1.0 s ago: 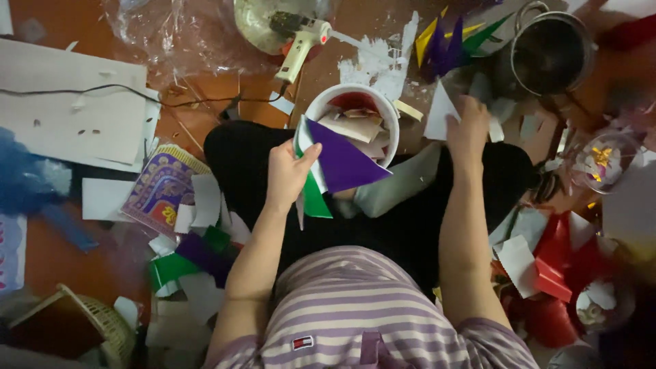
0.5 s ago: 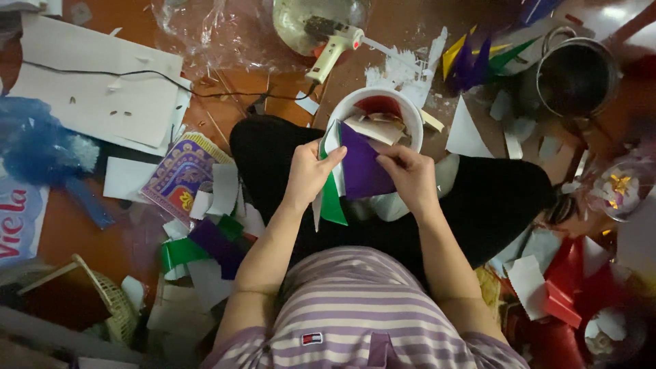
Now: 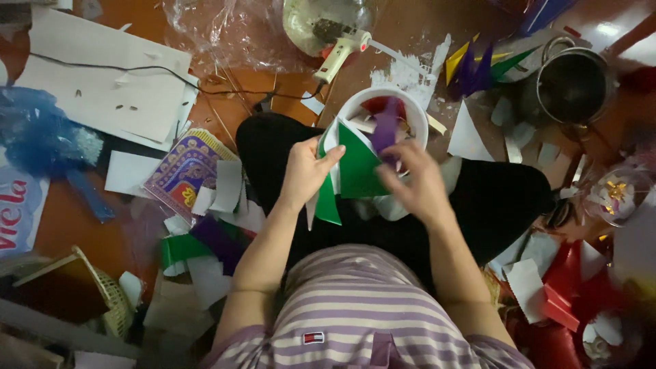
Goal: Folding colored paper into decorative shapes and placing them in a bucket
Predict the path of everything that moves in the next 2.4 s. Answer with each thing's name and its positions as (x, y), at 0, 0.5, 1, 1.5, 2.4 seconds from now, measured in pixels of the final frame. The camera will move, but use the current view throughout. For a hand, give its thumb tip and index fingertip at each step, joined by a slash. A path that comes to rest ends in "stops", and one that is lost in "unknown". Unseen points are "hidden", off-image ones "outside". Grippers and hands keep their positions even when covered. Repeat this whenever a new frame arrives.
stack of green and white paper pieces: (327, 184) (328, 188) (339, 165) (353, 167) (329, 202)
purple paper triangle: (385, 131) (378, 132) (497, 96) (511, 108) (342, 186)
green paper triangle: (359, 168) (366, 169) (467, 119) (495, 128) (500, 117)
left hand: (344, 150)/(328, 165) (357, 151)/(332, 171) (329, 145)/(319, 159) (350, 146)/(344, 153) (329, 182)/(334, 179)
right hand: (379, 168)/(382, 153) (381, 159)/(380, 163) (487, 118)/(491, 121) (510, 109)/(517, 112) (352, 196)/(349, 181)

